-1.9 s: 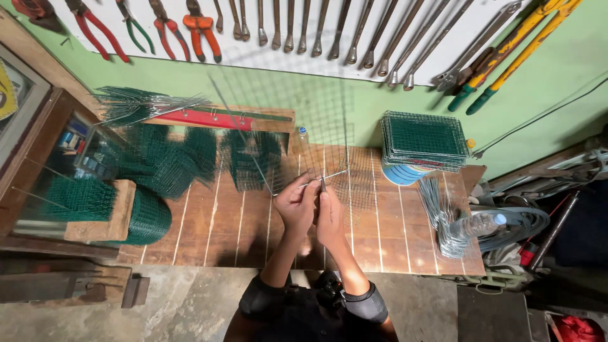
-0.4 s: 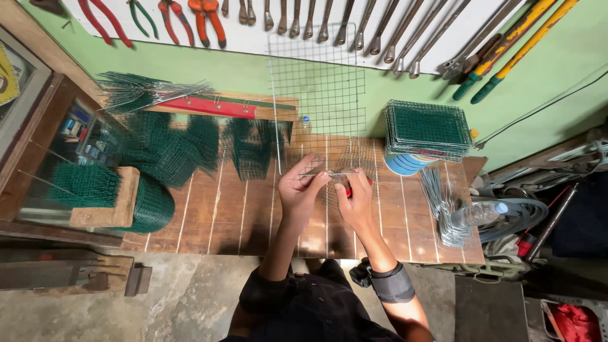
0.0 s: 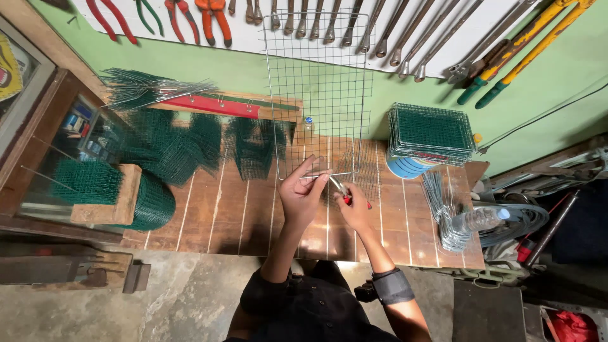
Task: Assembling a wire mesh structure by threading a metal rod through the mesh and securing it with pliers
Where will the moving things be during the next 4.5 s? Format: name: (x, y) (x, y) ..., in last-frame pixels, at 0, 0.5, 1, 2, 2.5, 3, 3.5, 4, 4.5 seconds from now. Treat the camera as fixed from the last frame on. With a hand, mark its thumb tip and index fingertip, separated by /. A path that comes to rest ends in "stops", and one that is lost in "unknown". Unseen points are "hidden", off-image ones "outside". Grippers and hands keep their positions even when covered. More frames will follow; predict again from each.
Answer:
wire mesh panel with metal rod frame: (316, 97) (324, 89) (362, 83) (379, 103) (377, 103) (371, 104) (369, 97) (369, 96) (353, 100)
small red-handled pliers: (346, 195) (345, 205) (363, 204) stops
left hand: (323, 176)/(314, 155) (324, 168)/(314, 148) (355, 158)/(346, 137) (349, 166)/(347, 148) (351, 171)/(347, 145) (357, 176)/(348, 146) (351, 171)/(341, 145) (347, 170)/(345, 146) (341, 167)/(338, 149)
right hand: (337, 194)/(343, 185) (340, 203)/(343, 196) (391, 149)/(385, 133) (391, 158)/(394, 152) (391, 159)/(393, 153) (378, 165)/(395, 144) (370, 163)/(389, 143) (369, 162)/(388, 143) (361, 165)/(379, 145)

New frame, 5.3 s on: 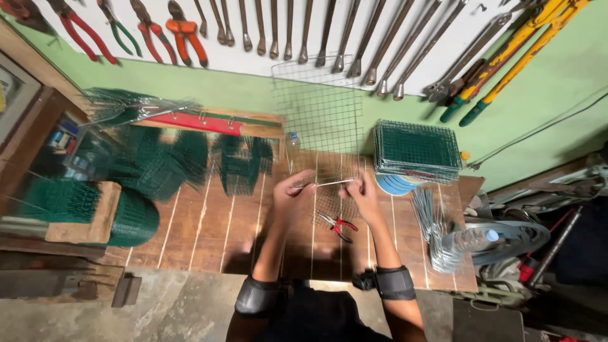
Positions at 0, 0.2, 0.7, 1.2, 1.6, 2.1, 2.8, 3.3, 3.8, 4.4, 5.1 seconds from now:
wire mesh panel with metal rod frame: (318, 123) (307, 118) (286, 112) (273, 113) (269, 113) (271, 111) (271, 112) (278, 125) (278, 121) (296, 126) (275, 122)
small red-handled pliers: (338, 225) (334, 223) (331, 225) (331, 213) (302, 205) (300, 201) (300, 199) (298, 199) (308, 203) (312, 200) (305, 207)
left hand: (313, 187)/(310, 172) (303, 183)/(301, 167) (289, 184)/(288, 167) (282, 185)/(279, 167) (287, 186)/(285, 167) (292, 188)/(288, 168) (293, 190)/(288, 169) (292, 189)/(291, 177) (287, 196)/(285, 173) (292, 201)/(294, 178) (293, 197)/(291, 183)
right hand: (346, 186)/(353, 169) (332, 219)/(338, 210) (333, 235)/(336, 217) (335, 220)/(331, 214) (295, 212)/(292, 194) (304, 204)/(302, 204) (304, 204)/(301, 202) (303, 202)/(301, 217) (303, 202)/(306, 193) (306, 205)/(308, 194) (303, 206)/(304, 201)

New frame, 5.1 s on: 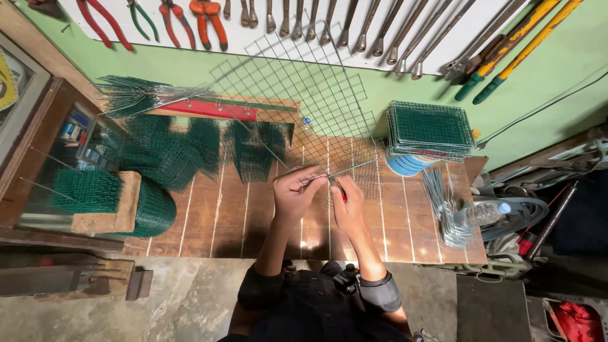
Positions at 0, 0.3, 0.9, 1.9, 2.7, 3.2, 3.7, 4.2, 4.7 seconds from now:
wire mesh panel with metal rod frame: (302, 105) (300, 102) (333, 125) (349, 145) (345, 131) (309, 110) (291, 113) (316, 113) (350, 164)
small red-handled pliers: (339, 189) (339, 190) (351, 179) (350, 185) (347, 197) (337, 195) (330, 199) (345, 207) (345, 207)
left hand: (322, 180)/(319, 167) (322, 182)/(318, 162) (318, 184)/(320, 163) (321, 194)/(329, 175) (329, 194)/(332, 171) (320, 183)/(315, 159) (312, 181)/(304, 163) (328, 184)/(322, 164) (309, 165)/(291, 145)
right hand: (333, 188)/(333, 184) (335, 188)/(336, 185) (337, 191)/(342, 175) (338, 201)/(342, 191) (339, 198)/(344, 191) (331, 200)/(338, 189) (326, 205)/(329, 190) (348, 171)/(344, 159) (400, 160)/(394, 159)

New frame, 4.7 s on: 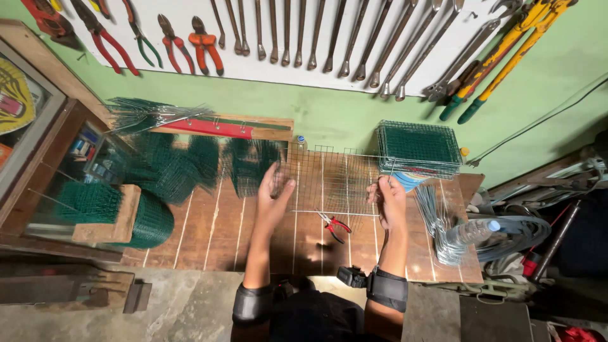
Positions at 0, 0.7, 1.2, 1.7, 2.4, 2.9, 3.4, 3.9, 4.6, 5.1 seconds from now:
wire mesh panel with metal rod frame: (334, 182) (366, 128) (360, 127) (338, 128) (340, 122) (350, 124) (344, 119) (326, 113) (322, 113) (314, 111)
left hand: (292, 183)/(277, 164) (330, 186)/(328, 173) (334, 187)/(332, 178) (332, 184)/(330, 182) (326, 184)/(324, 180) (329, 186)/(327, 183) (321, 182)/(320, 176) (309, 178)/(307, 172) (305, 177)/(303, 171) (309, 176)/(309, 174)
right hand: (384, 179)/(379, 178) (371, 178)/(397, 152) (376, 173)/(392, 153) (346, 192)/(354, 173) (348, 192)/(354, 181) (356, 195)/(360, 187) (352, 193)/(355, 186) (342, 188)/(342, 182) (335, 188)/(336, 182) (326, 186)/(334, 172)

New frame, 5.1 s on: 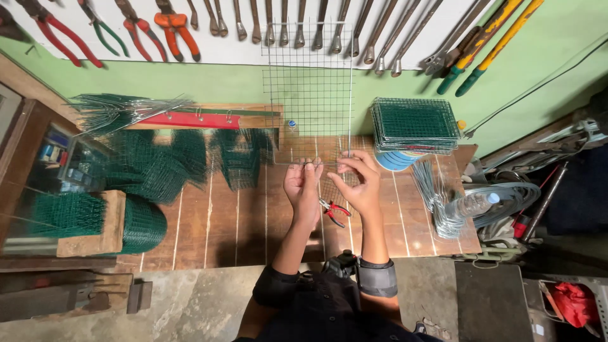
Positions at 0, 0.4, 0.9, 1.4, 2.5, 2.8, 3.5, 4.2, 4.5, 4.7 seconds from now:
wire mesh panel with metal rod frame: (310, 95) (319, 92) (320, 94) (326, 89) (325, 95) (324, 99) (272, 109) (292, 110) (284, 102) (280, 102)
small red-handled pliers: (333, 210) (333, 210) (333, 210) (333, 210) (333, 210) (333, 210) (330, 209) (339, 199) (330, 187) (327, 182)
left hand: (310, 165)/(310, 162) (311, 166)/(309, 162) (311, 168)/(309, 164) (315, 171)/(312, 170) (319, 175)/(312, 170) (321, 175)/(317, 172) (305, 173)/(293, 174) (310, 174)/(294, 150) (315, 170)/(301, 158) (315, 171)/(305, 162)
right hand: (329, 174)/(337, 159) (329, 172)/(337, 165) (327, 172)/(336, 167) (332, 172)/(339, 170) (334, 172)/(352, 162) (337, 172)/(356, 162) (324, 206)/(333, 192) (332, 209)/(336, 195) (331, 190)/(328, 193) (328, 187)/(323, 189)

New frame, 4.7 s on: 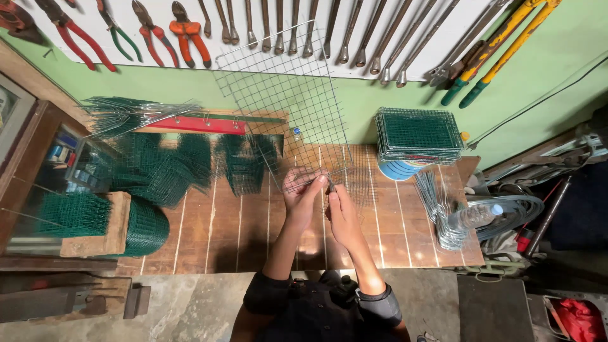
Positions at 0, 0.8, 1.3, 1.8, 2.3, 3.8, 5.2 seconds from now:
wire mesh panel with metal rod frame: (288, 109) (288, 108) (292, 107) (316, 125) (333, 129) (364, 107) (344, 103)
small red-handled pliers: (332, 190) (332, 185) (330, 184) (348, 181) (357, 177) (388, 182) (378, 177)
left hand: (321, 178)/(310, 169) (319, 177)/(308, 168) (319, 179)/(311, 173) (319, 180)/(311, 167) (324, 182)/(320, 174) (328, 175)/(306, 144) (326, 173)/(322, 161)
right hand: (332, 194)/(327, 196) (332, 190)/(332, 198) (332, 189)/(330, 204) (337, 189)/(342, 179) (344, 188)/(350, 175) (385, 171)/(390, 167) (367, 168)/(371, 163)

